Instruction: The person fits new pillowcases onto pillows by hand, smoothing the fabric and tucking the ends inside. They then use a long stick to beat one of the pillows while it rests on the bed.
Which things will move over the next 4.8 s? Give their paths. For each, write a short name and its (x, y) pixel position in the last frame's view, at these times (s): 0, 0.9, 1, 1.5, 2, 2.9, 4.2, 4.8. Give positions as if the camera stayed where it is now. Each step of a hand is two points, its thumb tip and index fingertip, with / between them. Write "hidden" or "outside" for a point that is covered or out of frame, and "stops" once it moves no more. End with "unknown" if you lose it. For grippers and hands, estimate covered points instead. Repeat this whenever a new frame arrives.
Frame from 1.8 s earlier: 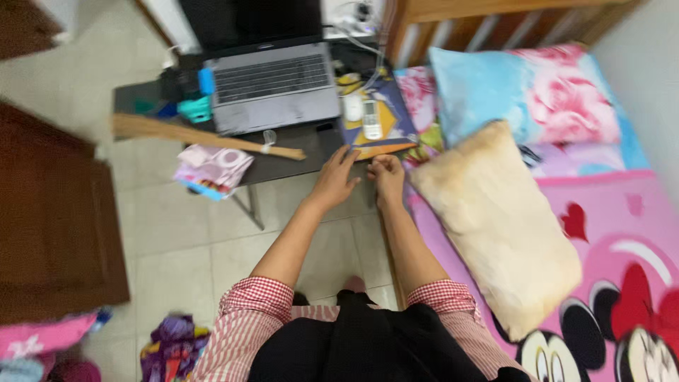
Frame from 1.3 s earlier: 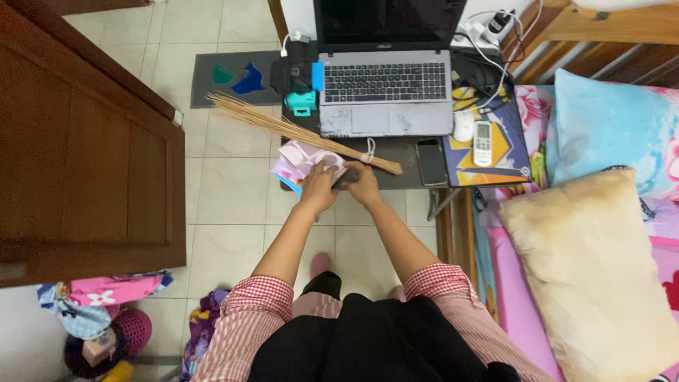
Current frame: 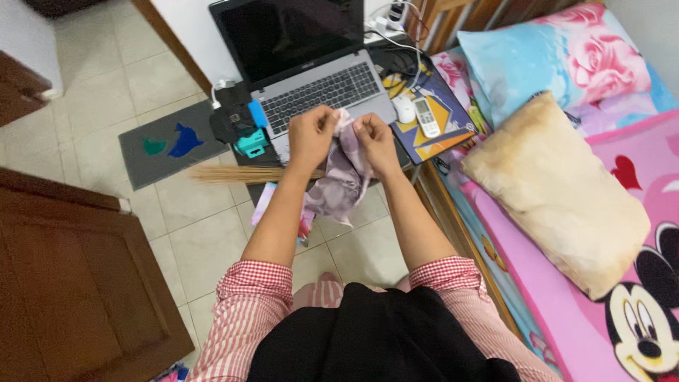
mauve circle-patterned pillowcase: (339, 175) (629, 196) (669, 197) outside outside outside outside outside
left hand: (337, 114)/(333, 117) (559, 124)/(555, 129) (581, 122)/(577, 130) (643, 79)/(648, 80) (663, 19)/(654, 35) outside (645, 114)/(638, 112) (663, 98)/(658, 95)
right hand: (358, 125)/(355, 129) (554, 141)/(559, 142) (597, 144)/(599, 146) outside outside outside outside outside

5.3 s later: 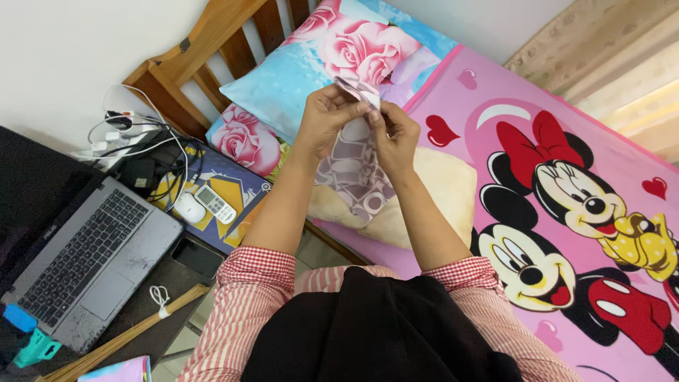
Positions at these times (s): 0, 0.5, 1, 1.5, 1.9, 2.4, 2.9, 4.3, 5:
mauve circle-patterned pillowcase: (355, 159) (372, 139) (366, 153) (312, 82) (331, 106) (324, 121) (326, 124) (384, 85) (420, 103)
stained cream pillow: (393, 199) (393, 199) (393, 199) (393, 199) (393, 199) (393, 199) (375, 200) (392, 195) (405, 186)
left hand: (362, 105)/(362, 93) (336, 92)/(333, 99) (344, 92)/(350, 81) (182, 47)/(182, 40) (300, 150)/(304, 132) (326, 141)/(324, 136) (294, 96)/(294, 103) (375, 87)/(382, 100) (412, 120)/(418, 117)
right hand: (373, 112)/(370, 100) (424, 82)/(421, 102) (390, 131)/(397, 109) (414, 33)/(409, 16) (384, 69)/(376, 65) (369, 116)/(374, 88) (365, 161)/(374, 141) (427, 171)/(412, 123) (431, 110)/(434, 104)

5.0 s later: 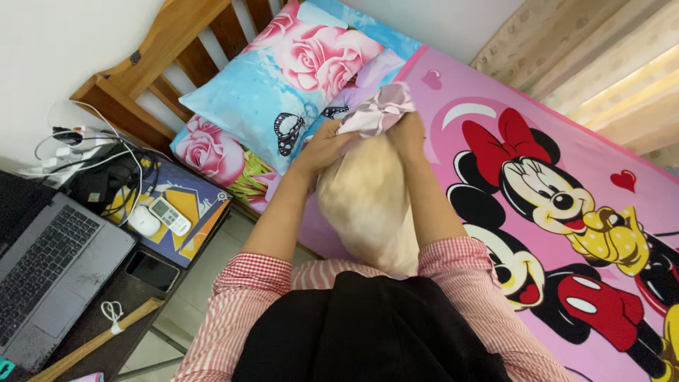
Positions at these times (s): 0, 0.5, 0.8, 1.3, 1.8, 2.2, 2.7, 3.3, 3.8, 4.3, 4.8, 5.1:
mauve circle-patterned pillowcase: (373, 112) (372, 109) (356, 123) (323, 154) (338, 157) (325, 157) (308, 102) (295, 134) (278, 115) (191, 157) outside outside
stained cream pillow: (369, 196) (378, 184) (369, 188) (356, 203) (356, 202) (355, 205) (391, 185) (345, 186) (316, 187) (245, 237) (160, 362) outside
left hand: (360, 131)/(368, 128) (382, 142)/(385, 130) (389, 169)/(400, 162) (385, 176)/(390, 166) (395, 220)/(393, 212) (382, 203)/(388, 203) (340, 120)/(324, 93) (396, 174)/(393, 172) (268, 192)/(196, 177) (132, 259)/(129, 234) outside outside
right hand: (389, 118)/(393, 112) (368, 187)/(397, 162) (364, 176)/(377, 147) (364, 212)/(372, 174) (362, 157)/(374, 144) (359, 153)/(365, 154) (346, 141)/(350, 152) (343, 169)/(347, 159) (345, 133)/(349, 111) (296, 132)/(297, 106) outside/(147, 361) outside

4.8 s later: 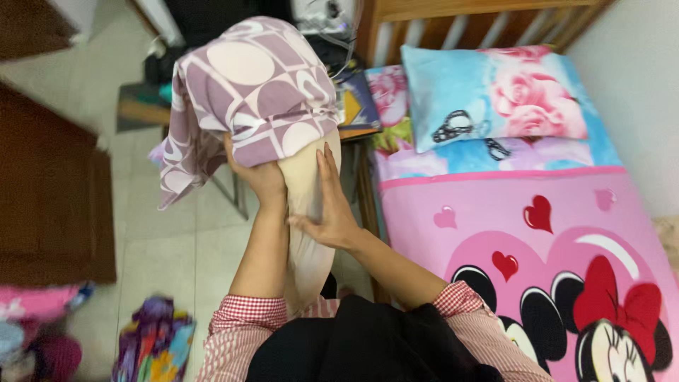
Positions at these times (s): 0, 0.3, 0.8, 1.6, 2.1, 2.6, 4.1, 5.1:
mauve circle-patterned pillowcase: (255, 95) (184, 142) outside outside outside outside outside outside
stained cream pillow: (302, 170) (241, 212) (180, 295) outside outside outside outside outside
left hand: (266, 138)/(247, 123) (227, 178)/(199, 185) (46, 310)/(17, 303) outside outside outside outside outside
right hand: (295, 213)/(327, 151) (243, 234)/(266, 171) (160, 253)/(146, 232) (19, 372)/outside outside outside outside outside

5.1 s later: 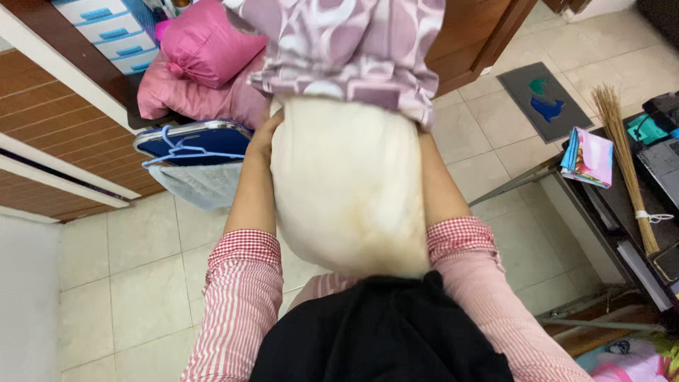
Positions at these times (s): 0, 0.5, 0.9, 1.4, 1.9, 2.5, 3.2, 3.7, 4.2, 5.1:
mauve circle-patterned pillowcase: (345, 48) (311, 61) (287, 59) (334, 76) (357, 72) (372, 70) (311, 73) (272, 87) (299, 113) (192, 210)
stained cream pillow: (348, 154) (343, 149) (318, 147) (325, 157) (355, 157) (366, 166) (321, 184) (327, 168) (359, 97) (318, 121)
left hand: (283, 110)/(293, 99) (260, 106)/(231, 98) (327, 104)/(299, 97) (368, 176)/(373, 163) (324, 128)/(317, 117) (319, 101)/(323, 105) (287, 52)/(293, 51) (304, 92)/(319, 72) (308, 161)/(296, 144) (302, 61)/(305, 41)
right hand: (378, 89)/(370, 79) (413, 117)/(399, 108) (314, 164)/(349, 112) (333, 125)/(343, 104) (351, 94)/(348, 80) (355, 115)/(347, 99) (346, 163)/(351, 116) (342, 118)/(353, 83) (428, 21)/(457, 8) (342, 138)/(335, 83)

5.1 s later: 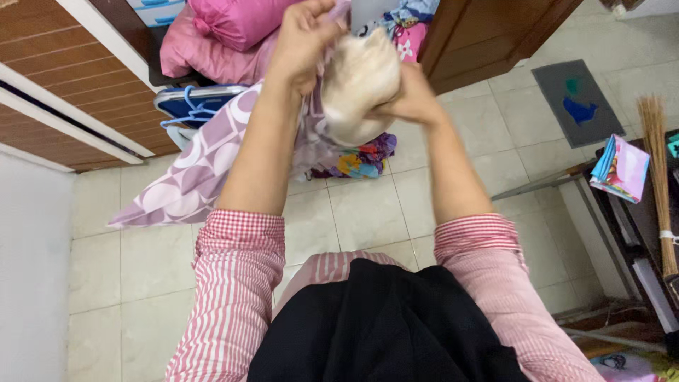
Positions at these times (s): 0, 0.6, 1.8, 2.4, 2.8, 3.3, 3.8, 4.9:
mauve circle-patterned pillowcase: (217, 164) (341, 62) (389, 80) (302, 55) (378, 39) (424, 59) (388, 109) (359, 124)
stained cream pillow: (350, 95) (378, 112) (366, 146) (326, 148) (346, 112) (398, 103) (385, 124) (372, 115)
left hand: (345, 31)/(352, 10) (305, 42)/(309, 23) (378, 8)/outside (367, 29)/(372, 13) (320, 51)/(320, 31) (376, 147)/(356, 96) (392, 91)/(391, 83) (334, 107)/(331, 95)
right hand: (371, 116)/(372, 59) (390, 47)/(418, 23) (355, 102)/(357, 77) (315, 77)/(314, 71) (397, 34)/(403, 22) (420, 13)/outside (372, 130)/(408, 93) (406, 77)/(435, 48)

